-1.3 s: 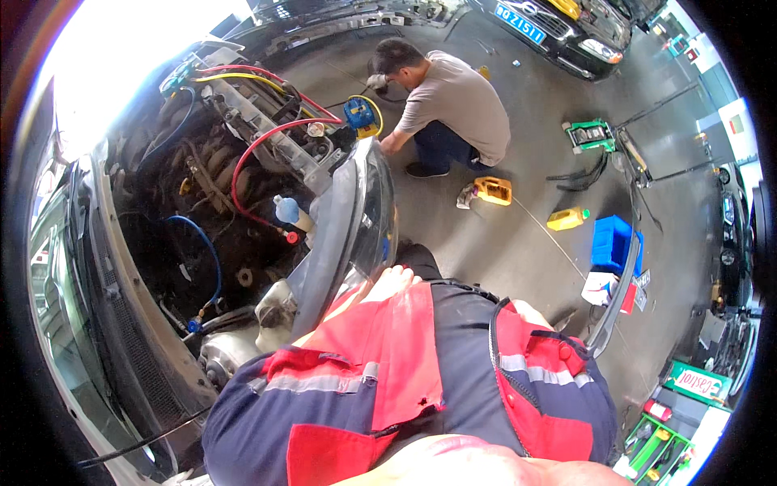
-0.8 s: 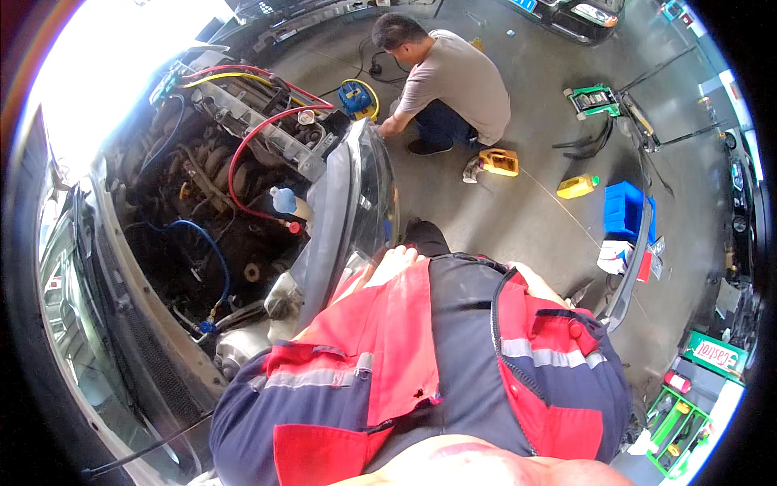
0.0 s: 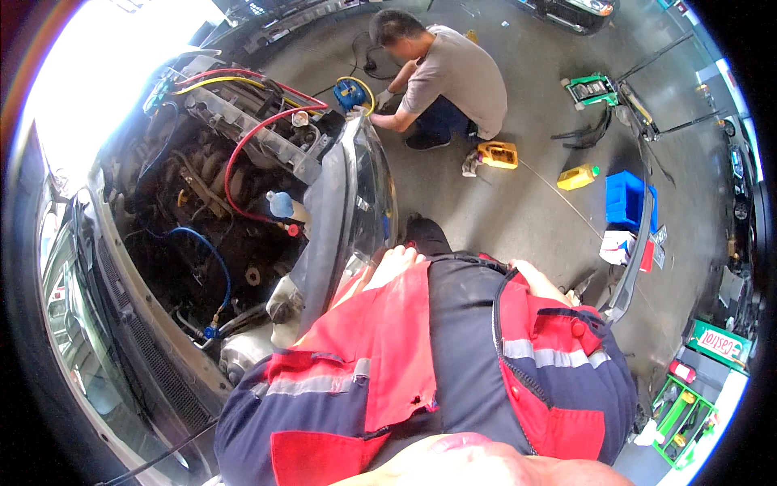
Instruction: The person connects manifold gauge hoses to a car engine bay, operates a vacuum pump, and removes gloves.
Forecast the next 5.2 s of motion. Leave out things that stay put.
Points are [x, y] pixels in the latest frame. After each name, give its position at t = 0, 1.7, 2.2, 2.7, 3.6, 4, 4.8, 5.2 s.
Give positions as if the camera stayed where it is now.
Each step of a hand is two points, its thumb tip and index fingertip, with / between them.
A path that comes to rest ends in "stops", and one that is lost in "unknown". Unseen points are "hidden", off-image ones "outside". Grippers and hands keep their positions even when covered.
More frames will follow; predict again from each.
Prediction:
right hand: [510, 268]/[507, 270] [485, 254]/[484, 250] [477, 261]/[475, 258] [475, 260]/[478, 256] [484, 257]/[484, 254] [487, 253]/[486, 249] [320, 303]/[288, 294] [478, 233]/[480, 225]

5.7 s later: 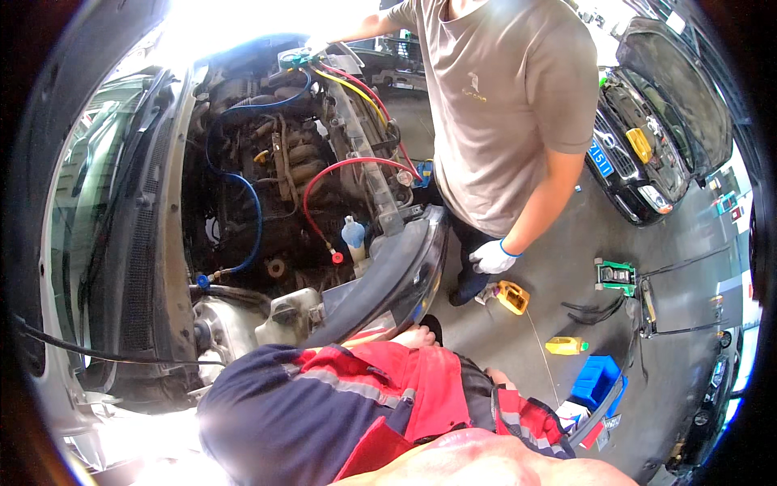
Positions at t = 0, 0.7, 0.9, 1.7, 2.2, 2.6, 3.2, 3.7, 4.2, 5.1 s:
pair of white work gloves with blue cuffs: hidden hidden hidden hidden hidden hidden hidden [563, 183] [514, 245] [539, 219]
right hand: [481, 378]/[484, 376] [473, 369]/[474, 367] [473, 370]/[473, 368] [495, 321]/[486, 303] [526, 271]/[508, 255] [479, 317]/[482, 307] [486, 341]/[487, 337] [461, 324]/[456, 305] [472, 368]/[469, 374] [474, 374]/[473, 368]

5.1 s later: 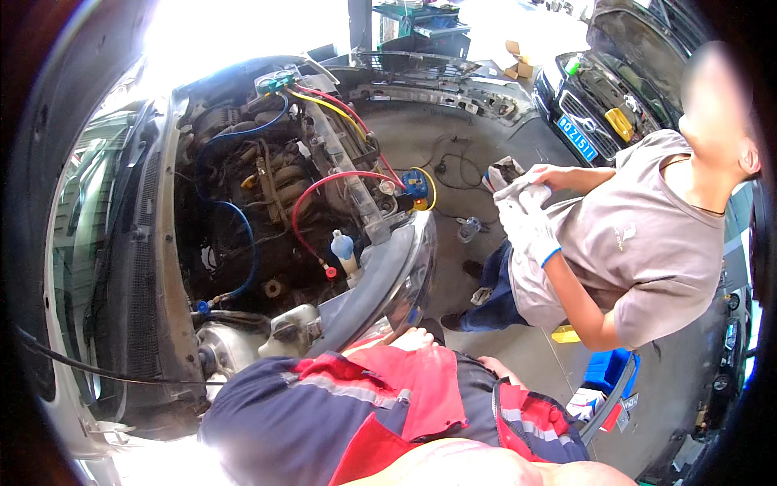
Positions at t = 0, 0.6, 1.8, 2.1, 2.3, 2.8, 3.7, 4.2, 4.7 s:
pair of white work gloves with blue cuffs: [522, 209] [539, 195] [527, 177] [522, 173] [510, 208] [526, 201] [396, 242] stops

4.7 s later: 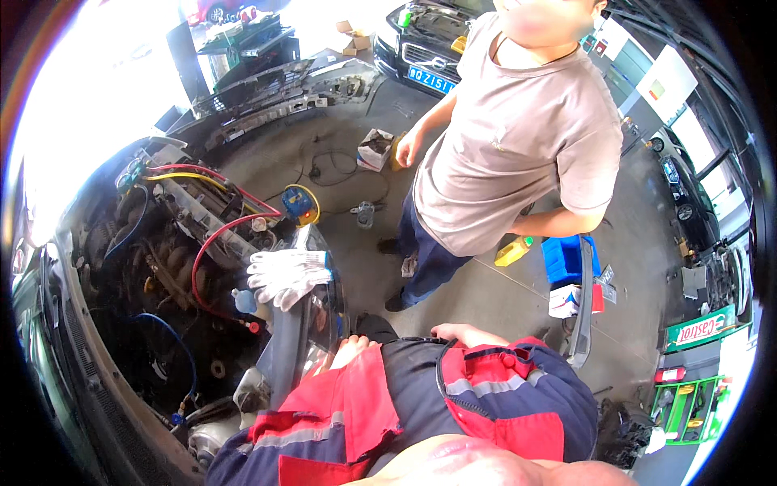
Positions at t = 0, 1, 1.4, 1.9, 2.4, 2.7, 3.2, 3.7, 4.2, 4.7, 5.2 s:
right hand: [435, 347]/[434, 341] [434, 341]/[433, 336] [435, 336]/[433, 334] [432, 339]/[430, 335] [433, 342]/[433, 338] [432, 338]/[431, 336] [430, 335]/[428, 334] [432, 331]/[432, 329] [434, 316]/[431, 312] [440, 347]/[430, 345] [401, 328]/[398, 327]

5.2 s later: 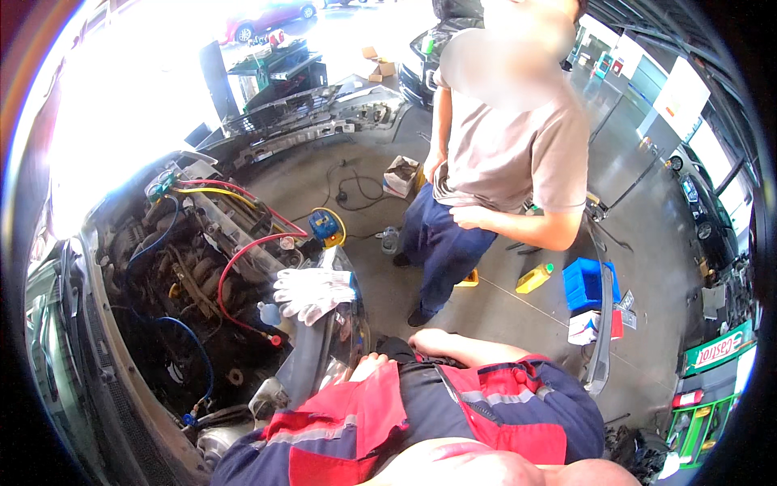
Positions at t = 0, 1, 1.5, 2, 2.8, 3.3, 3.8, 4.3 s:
right hand: [419, 349]/[416, 348] [433, 359]/[423, 364] [405, 359]/[403, 357] [429, 370]/[423, 370] [452, 343]/[452, 344] [449, 348]/[448, 347] [442, 363]/[445, 360] [443, 356]/[442, 354]

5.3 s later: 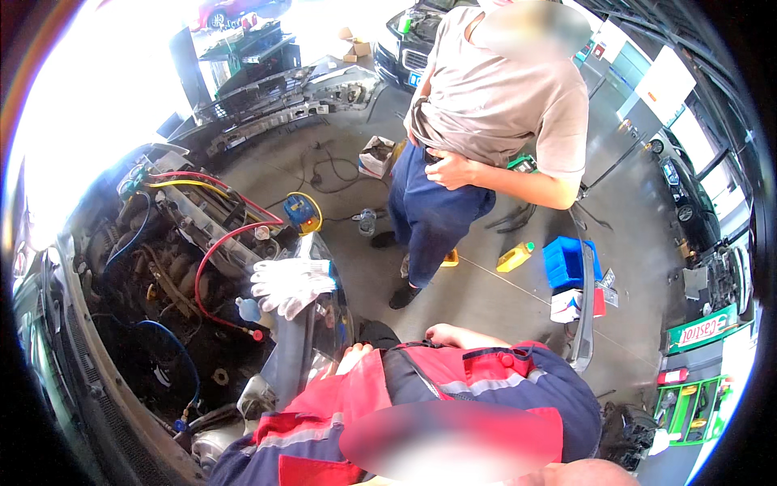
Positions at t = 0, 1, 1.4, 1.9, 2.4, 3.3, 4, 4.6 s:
right hand: [428, 346]/[427, 341] [441, 307]/[440, 305] [433, 337]/[430, 333] [430, 341]/[429, 338] [427, 344]/[427, 341] stops

